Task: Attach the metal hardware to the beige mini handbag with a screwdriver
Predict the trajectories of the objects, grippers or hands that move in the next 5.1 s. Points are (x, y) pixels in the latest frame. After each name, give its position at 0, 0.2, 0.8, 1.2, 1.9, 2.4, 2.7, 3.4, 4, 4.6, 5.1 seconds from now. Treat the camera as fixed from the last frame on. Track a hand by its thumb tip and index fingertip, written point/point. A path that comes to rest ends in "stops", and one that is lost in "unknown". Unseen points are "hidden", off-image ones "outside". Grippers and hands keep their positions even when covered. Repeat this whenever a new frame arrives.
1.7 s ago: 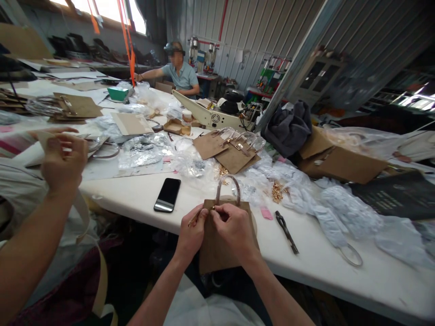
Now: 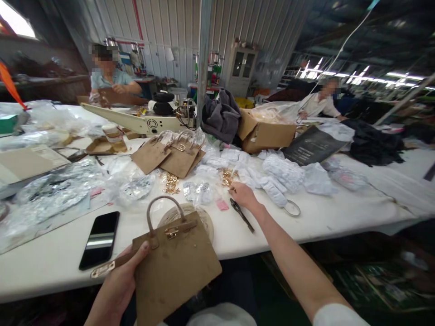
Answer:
small gold hardware piece: (230, 187) (233, 189) (235, 190) (166, 222) (186, 223) (185, 223) (185, 223) (188, 220) hidden hidden hidden
left hand: (151, 243)/(154, 235) (151, 242)/(155, 236) (141, 249)/(149, 241) (141, 250)/(147, 243) (141, 250)/(144, 244) (144, 250)/(147, 251) (145, 249)/(148, 251) (135, 255)/(140, 246) (141, 255)/(146, 246) (140, 255)/(145, 246) (132, 252)/(142, 238)
right hand: (232, 191)/(230, 191) (234, 193)/(232, 191) (234, 190)/(235, 187) (170, 223)/(167, 226) (190, 223)/(184, 223) (189, 223)/(184, 225) (189, 223)/(185, 227) (189, 225)/(214, 201) (185, 224)/(188, 218) (180, 227)/(182, 223) (183, 226)/(186, 209)

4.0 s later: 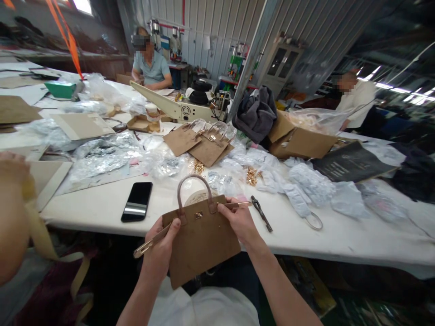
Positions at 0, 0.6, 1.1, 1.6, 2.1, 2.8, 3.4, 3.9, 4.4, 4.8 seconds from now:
beige mini handbag panel with handle: (202, 241) (201, 239) (201, 237) (227, 191) (244, 231) (214, 265) (211, 232) stops
left hand: (180, 220)/(178, 215) (178, 220)/(179, 215) (175, 215)/(177, 207) outside (222, 228)/(205, 180) (186, 237)/(184, 228) (188, 210)/(186, 209) (190, 211)/(190, 205) stops

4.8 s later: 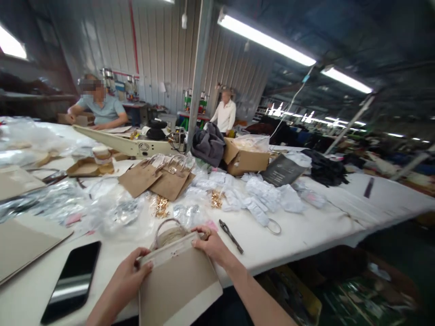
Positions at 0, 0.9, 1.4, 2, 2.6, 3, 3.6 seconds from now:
beige mini handbag panel with handle: (178, 283) (189, 249) (185, 237) (181, 279) stops

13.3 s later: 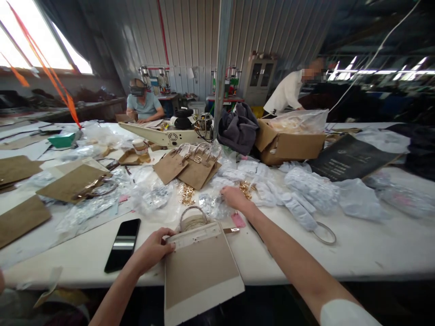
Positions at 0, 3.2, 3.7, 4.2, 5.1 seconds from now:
beige mini handbag panel with handle: (200, 269) (191, 235) (189, 236) (194, 261) (193, 250)
left hand: (175, 246)/(176, 238) (184, 237)/(187, 237) (185, 246)/(189, 240) (189, 252)/(192, 246) (184, 252)/(191, 244)

